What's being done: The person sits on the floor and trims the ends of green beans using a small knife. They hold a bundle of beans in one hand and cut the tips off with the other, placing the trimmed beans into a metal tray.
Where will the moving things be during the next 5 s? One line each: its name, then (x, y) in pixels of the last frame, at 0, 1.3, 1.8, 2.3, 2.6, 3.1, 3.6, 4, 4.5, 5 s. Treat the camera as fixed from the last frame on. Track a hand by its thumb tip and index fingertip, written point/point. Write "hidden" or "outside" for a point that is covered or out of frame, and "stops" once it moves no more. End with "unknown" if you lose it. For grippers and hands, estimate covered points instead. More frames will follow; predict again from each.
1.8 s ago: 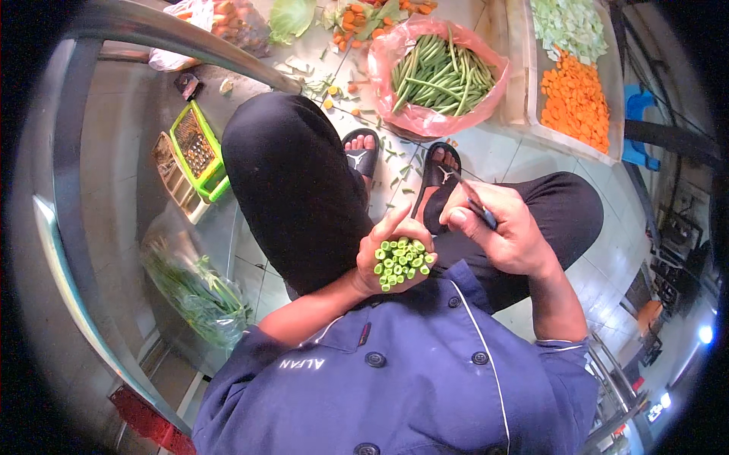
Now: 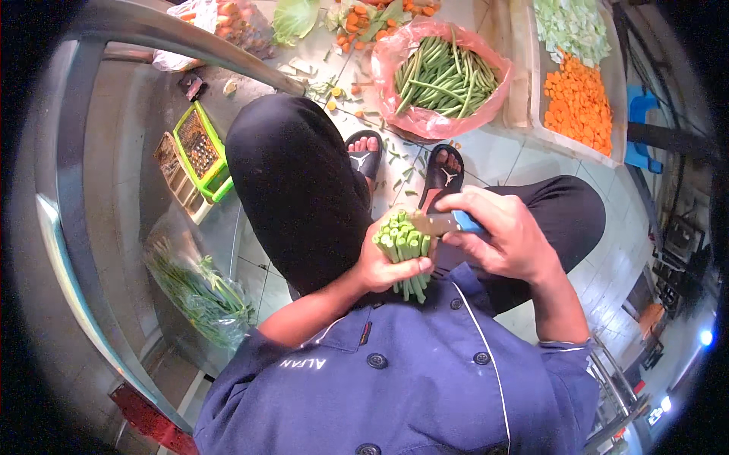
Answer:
small knife with blue handle: (453, 222) (435, 257) (434, 247) (439, 200) (617, 163) (595, 257) (530, 243) (493, 235) hidden hidden
bundle of trimmed green beans: (404, 248) (405, 247) (378, 214) (431, 142) (622, 159) (576, 252) (484, 225) hidden hidden hidden
left hand: (428, 265)/(423, 219) (431, 260)/(426, 222) (421, 216)/(392, 180) (428, 161)/(433, 95) (665, 149)/(642, 103) (641, 267)/(631, 182) (608, 411)/(589, 410) outside/(625, 447) outside outside
right hand: (452, 240)/(452, 214) (448, 264)/(412, 215) (401, 266)/(427, 182) (413, 226)/(516, 119) (574, 208)/(636, 139) (565, 261)/(571, 237) (481, 239)/(493, 221) (485, 237)/(501, 220) (486, 235)/(496, 221) (510, 235)/(503, 230)

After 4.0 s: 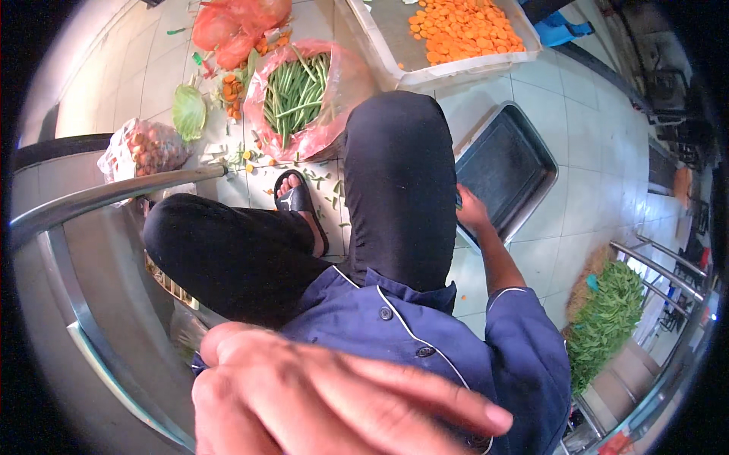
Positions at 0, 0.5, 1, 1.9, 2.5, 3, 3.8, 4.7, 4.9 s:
small knife with blue handle: (458, 199) hidden hidden (230, 12) outside (262, 9) (278, 8) (276, 21) (274, 23)
pink plastic bag of green beans: (301, 98) (301, 98) (301, 98) (295, 98) (321, 94) (317, 96) (305, 93) stops
left hand: outside outside (117, 428)/(131, 453) (265, 84)/(266, 78) (268, 78)/(263, 78) (271, 64)/(265, 67) (307, 104)/(319, 100) (293, 67)/(297, 57) (282, 62)/(289, 51)
right hand: (450, 205)/(459, 181) (452, 203)/(457, 184) (479, 189)/(472, 188) (221, 34)/(249, 52) (255, 20)/(285, 32) (245, 29)/(274, 32) (266, 25)/(298, 29) (260, 40)/(296, 39) (260, 41)/(293, 44)

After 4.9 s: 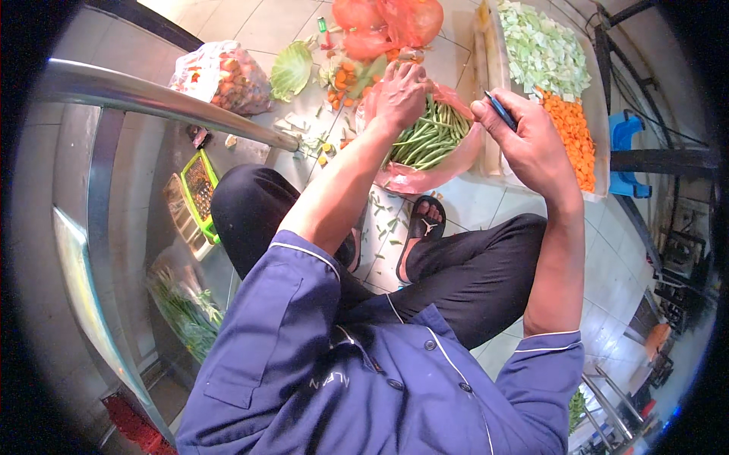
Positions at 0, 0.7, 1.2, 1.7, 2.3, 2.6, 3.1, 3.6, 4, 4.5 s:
small knife with blue handle: (492, 99) (490, 103) (488, 102) (491, 106) (488, 101) (490, 100) (495, 95) (549, 73) (436, 156) (416, 195)
bundle of long whole green beans: hidden hidden hidden hidden hidden (438, 135) (427, 126) (380, 93) (350, 285) (361, 301)
left hand: (423, 96)/(433, 90) (440, 135)/(444, 133) (435, 161)/(426, 133) (440, 148)/(431, 130) (441, 154)/(434, 135) (438, 157)/(429, 135) (438, 140)/(425, 111) (388, 93)/(397, 70) (346, 312)/(382, 258) (352, 329)/(397, 290)
right hand: (477, 108)/(488, 124) (474, 111)/(488, 123) (472, 109)/(487, 124) (473, 111)/(492, 126) (472, 108)/(488, 122) (472, 108)/(483, 119) (482, 102)/(490, 118) (527, 69)/(514, 90) (419, 157)/(399, 163) (398, 212)/(387, 213)

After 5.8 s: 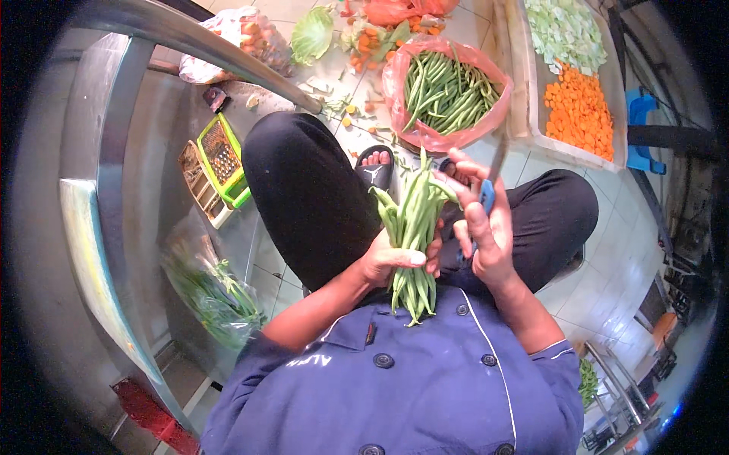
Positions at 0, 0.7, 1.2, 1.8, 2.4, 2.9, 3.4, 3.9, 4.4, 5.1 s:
small knife with blue handle: (490, 184) (487, 179) (481, 188) (479, 184) (493, 195) (481, 215) (505, 218) (489, 209) (477, 212) (472, 207)
bundle of long whole green beans: (413, 239) (442, 243) (444, 253) (444, 258) (444, 261) (440, 255) (440, 253) (433, 250) stops
left hand: (422, 261)/(440, 224) (455, 261)/(463, 223) (456, 255)/(478, 244) (453, 257)/(480, 252) (462, 279)/(475, 251) (446, 252)/(464, 231) (452, 258)/(468, 240) (445, 257)/(463, 242) (440, 251)/(463, 235) (436, 241)/(459, 230)
right hand: (459, 207)/(462, 164) (453, 190)/(457, 165) (452, 200)/(448, 169) (458, 202)/(449, 183) (461, 212)/(459, 182) (462, 221)/(464, 182) (470, 218)/(475, 209) (463, 218)/(461, 198) (456, 219)/(455, 206) (450, 217)/(446, 191)

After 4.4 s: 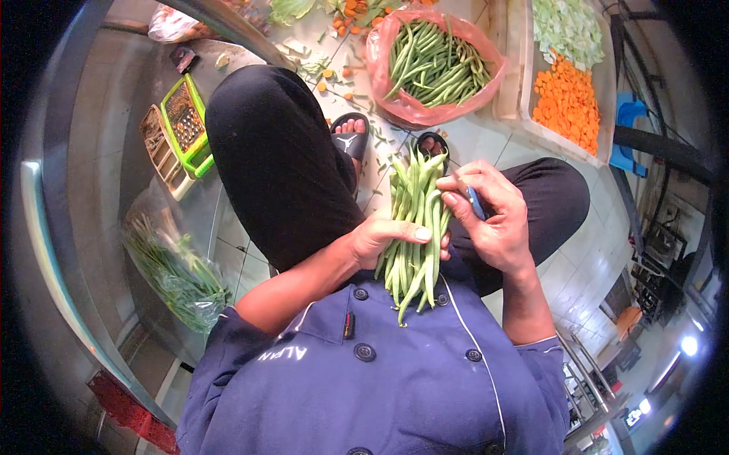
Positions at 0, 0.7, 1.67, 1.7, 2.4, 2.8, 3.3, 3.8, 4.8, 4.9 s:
small knife with blue handle: (469, 193) (465, 187) (463, 218) (477, 211) (455, 167) (455, 186) (474, 177) (463, 247) (481, 214) (467, 198)
bundle of long whole green beans: (413, 230) (414, 227) (400, 209) (400, 209) (417, 226) (415, 245) (420, 238) (415, 230) (409, 226) (409, 227)
left hand: (425, 233)/(448, 216) (421, 222)/(444, 210) (424, 215)/(422, 189) (425, 217)/(424, 191) (421, 210)/(450, 205) (417, 224)/(439, 208) (421, 201)/(451, 204) (415, 198)/(443, 199) (425, 229)/(441, 191) (425, 231)/(443, 194)
right hand: (446, 199)/(446, 186) (439, 197)/(437, 168) (440, 214)/(437, 216) (450, 206)/(445, 204) (427, 165)/(428, 133) (430, 187)/(427, 179) (445, 185)/(448, 143) (435, 239)/(445, 238) (446, 230)/(455, 216) (445, 212)/(455, 200)

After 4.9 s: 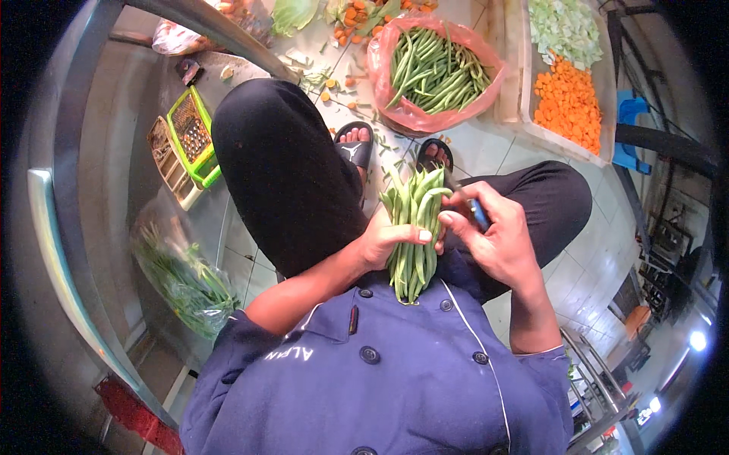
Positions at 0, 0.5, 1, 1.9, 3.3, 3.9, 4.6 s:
small knife with blue handle: (469, 204) (491, 190) (472, 215) (477, 205) (431, 93) (473, 184) (474, 200)
left hand: (429, 237)/(446, 199) (432, 252)/(451, 219) (443, 254)/(460, 224) (446, 265)/(468, 227) (439, 234)/(455, 202) (442, 235)/(455, 209) (430, 234)/(448, 213)
right hand: (448, 218)/(458, 205) (457, 212)/(465, 211) (481, 226)/(477, 205) (452, 219)/(447, 210) (402, 112)/(398, 92) (444, 193)/(444, 156) (451, 204)/(441, 183)

